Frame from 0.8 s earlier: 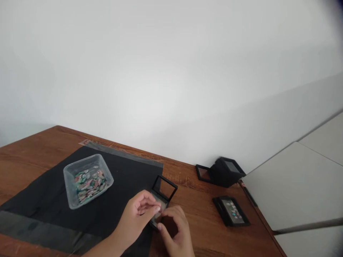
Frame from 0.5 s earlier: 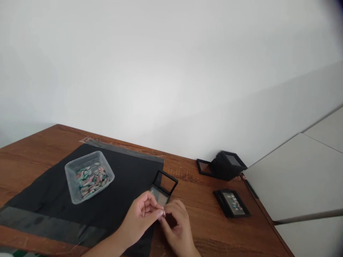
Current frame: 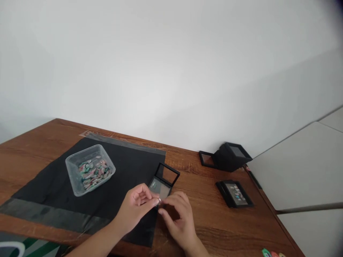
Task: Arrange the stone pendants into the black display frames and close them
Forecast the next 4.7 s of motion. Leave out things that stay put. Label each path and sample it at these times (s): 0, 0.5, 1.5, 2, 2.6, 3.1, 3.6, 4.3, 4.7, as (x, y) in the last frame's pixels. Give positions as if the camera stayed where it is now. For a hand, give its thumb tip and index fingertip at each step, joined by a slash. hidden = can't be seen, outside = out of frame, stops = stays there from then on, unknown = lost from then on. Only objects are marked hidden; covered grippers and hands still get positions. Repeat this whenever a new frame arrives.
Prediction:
small pinkish-brown stone pendant: (159, 202) (161, 206) (158, 190) (159, 192) (159, 193) (159, 194) (161, 192) (157, 187) (157, 186)
left hand: (158, 199)/(149, 200) (160, 205)/(150, 209) (141, 187)/(143, 185) (143, 192)/(146, 189) (144, 193)/(146, 185) (143, 193)/(146, 184) (143, 193)/(146, 187) (144, 195)/(146, 193) (143, 195)/(148, 192)
right hand: (161, 209)/(163, 204) (163, 207)/(161, 203) (163, 191)/(157, 192) (165, 193)/(159, 193) (159, 194)/(159, 197) (162, 197)/(159, 194) (163, 196)/(164, 193) (159, 191)/(157, 186) (158, 190)/(158, 184)

